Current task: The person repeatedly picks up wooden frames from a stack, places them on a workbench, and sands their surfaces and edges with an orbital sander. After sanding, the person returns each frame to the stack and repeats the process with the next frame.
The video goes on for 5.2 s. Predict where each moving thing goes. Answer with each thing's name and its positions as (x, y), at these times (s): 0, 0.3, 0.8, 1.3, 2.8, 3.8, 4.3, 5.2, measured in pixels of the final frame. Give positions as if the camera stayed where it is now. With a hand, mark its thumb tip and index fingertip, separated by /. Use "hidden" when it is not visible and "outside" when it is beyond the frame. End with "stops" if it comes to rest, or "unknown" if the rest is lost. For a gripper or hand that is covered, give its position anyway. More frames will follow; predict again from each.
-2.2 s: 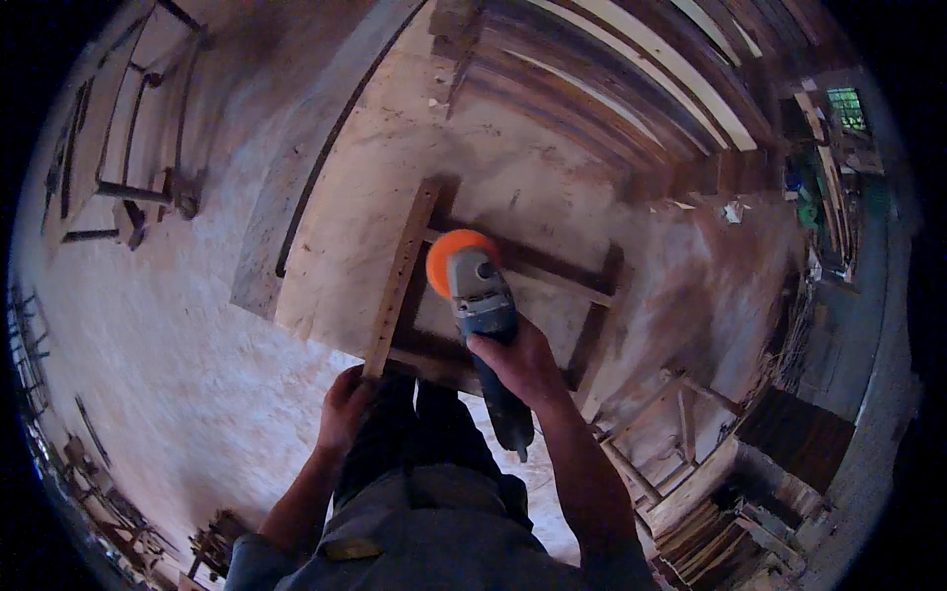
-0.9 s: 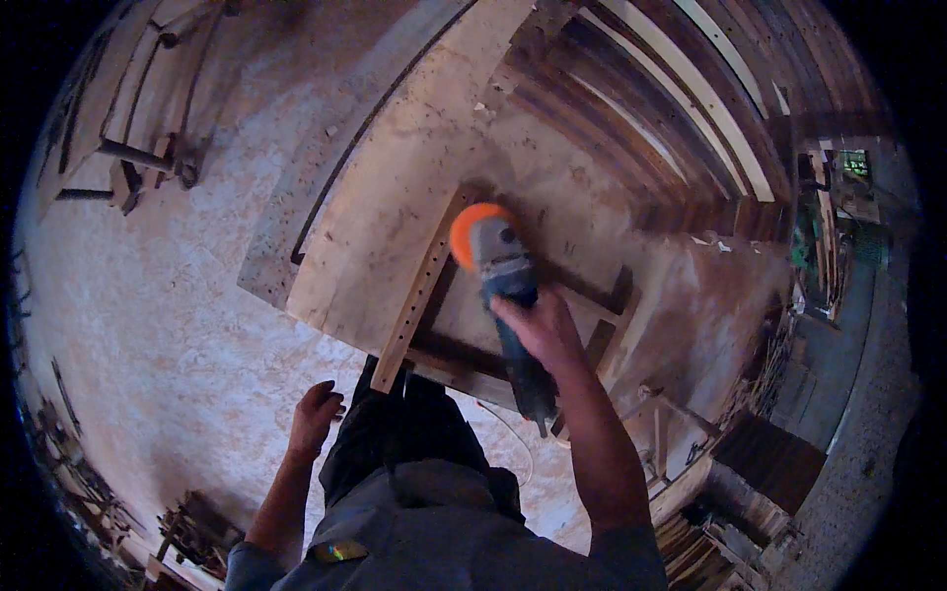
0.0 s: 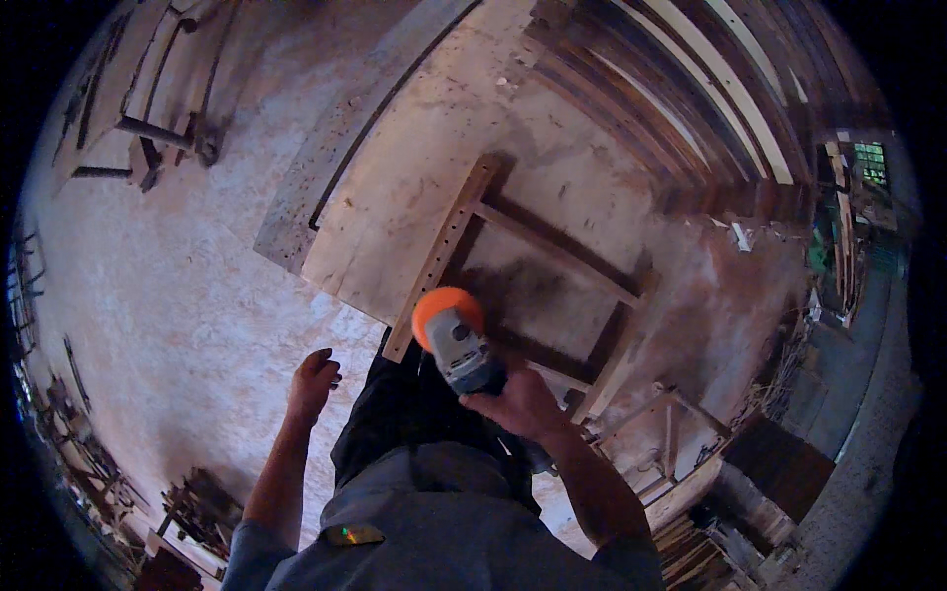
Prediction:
power sander with orange pad: (468, 362) (497, 334) (525, 230) (632, 358) (591, 424) (612, 394) (642, 319) (507, 237)
light brown wooden frame: (522, 301) (522, 301) (522, 301) (520, 293) (529, 270) (518, 276) stops
left hand: (333, 367)/(330, 352) (333, 373)/(331, 359) (323, 362)/(319, 346) (490, 372)/(504, 349) (498, 295)/(515, 270) (396, 313)/(393, 286) (383, 328)/(379, 307) (392, 342)/(387, 319)
right hand: (469, 396)/(481, 353) (490, 367)/(503, 343) (513, 236)/(517, 231) (626, 387)/(620, 367) (580, 439)/(577, 428) (599, 408)/(597, 401) (635, 327)/(627, 329) (493, 252)/(503, 257)

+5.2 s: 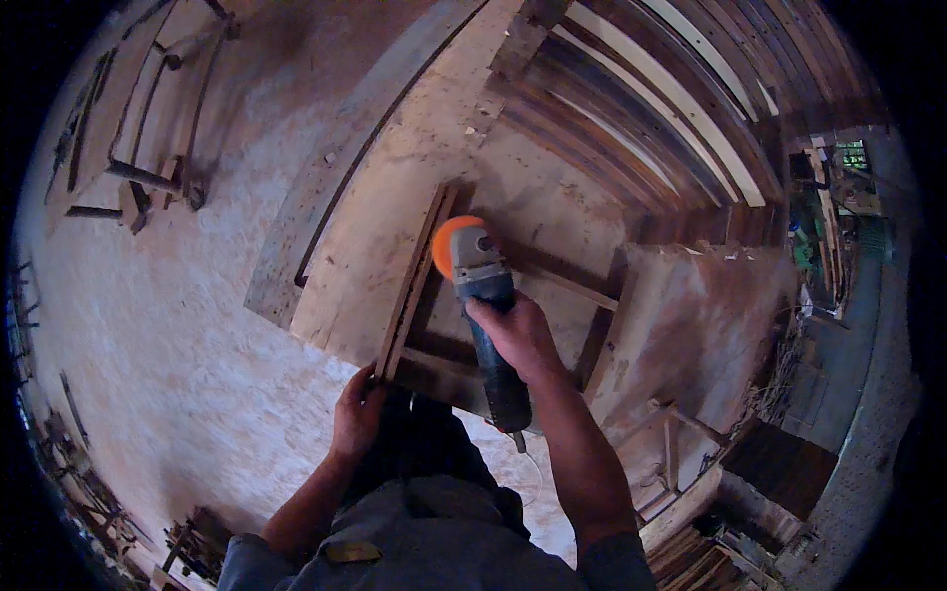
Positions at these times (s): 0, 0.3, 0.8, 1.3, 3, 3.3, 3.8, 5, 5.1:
power sander with orange pad: (482, 287) (481, 286) (447, 390) (560, 419) outside outside (601, 590) (565, 576) (564, 576)
light brown wooden frame: (500, 318) (502, 321) (498, 319) (498, 320) (822, 497) (812, 498) stops
left hand: (380, 389)/(374, 367) (382, 388)/(376, 366) (363, 385)/(370, 372) (391, 322)/(375, 296) (842, 458)/(836, 448) (840, 469)/(835, 458) (835, 478)/(839, 460) (813, 502)/(820, 495) (778, 480)/(782, 474)
right hand: (469, 303)/(480, 304) (468, 300)/(480, 300) (447, 425)/(461, 385) (543, 444)/(553, 430) outside/(535, 586) outside (609, 588)/(601, 581) (557, 578)/(548, 573) (555, 580)/(546, 574)

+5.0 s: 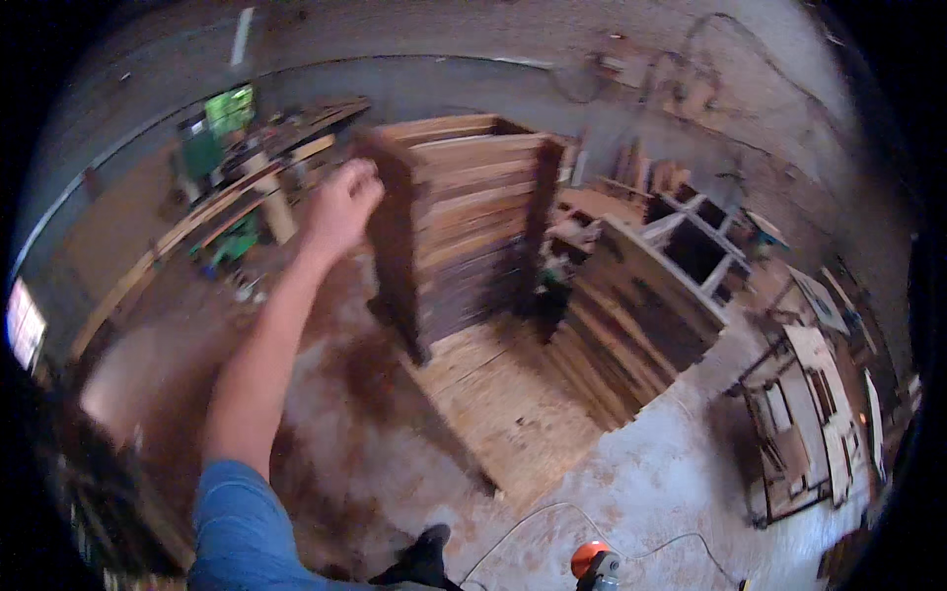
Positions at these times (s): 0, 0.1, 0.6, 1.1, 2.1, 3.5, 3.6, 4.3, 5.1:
power sander with orange pad: (598, 570) (597, 573) (532, 585) outside outside outside outside outside outside
left hand: (375, 184)/(369, 165) (340, 327)/(339, 312) outside unknown

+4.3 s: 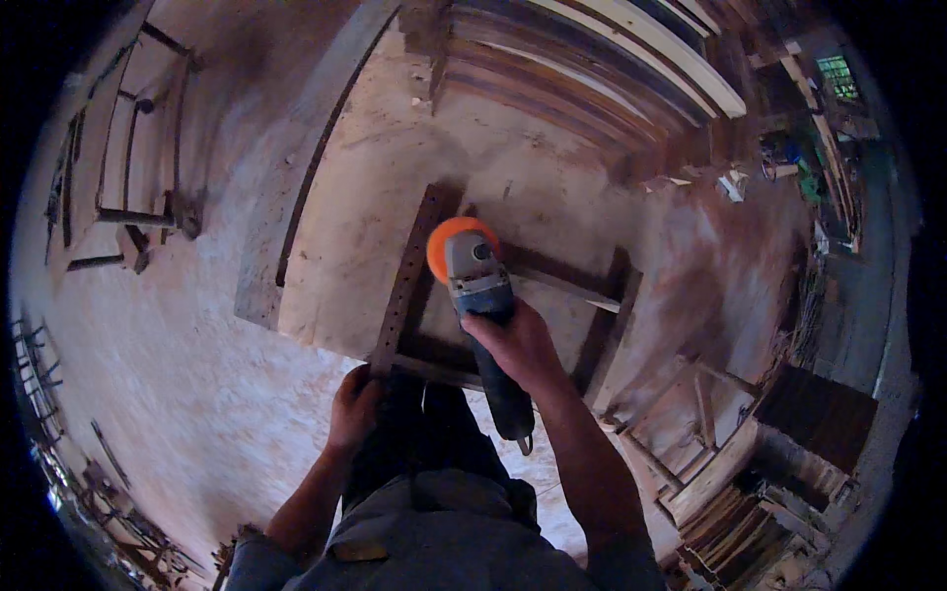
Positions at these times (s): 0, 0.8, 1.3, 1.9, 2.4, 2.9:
power sander with orange pad: (481, 293) (449, 386) (549, 389) (612, 438) (443, 389) (487, 259)
left hand: (379, 382)/(378, 368) (368, 387)/(378, 377) (421, 404)/(420, 381) (474, 446)/(484, 428) (372, 441)/(367, 428) (377, 446)/(377, 422)
right hand: (468, 321)/(479, 307) (451, 427)/(463, 391) (536, 420)/(541, 402) (600, 470)/(600, 442) (449, 426)/(455, 386) (471, 288)/(485, 279)

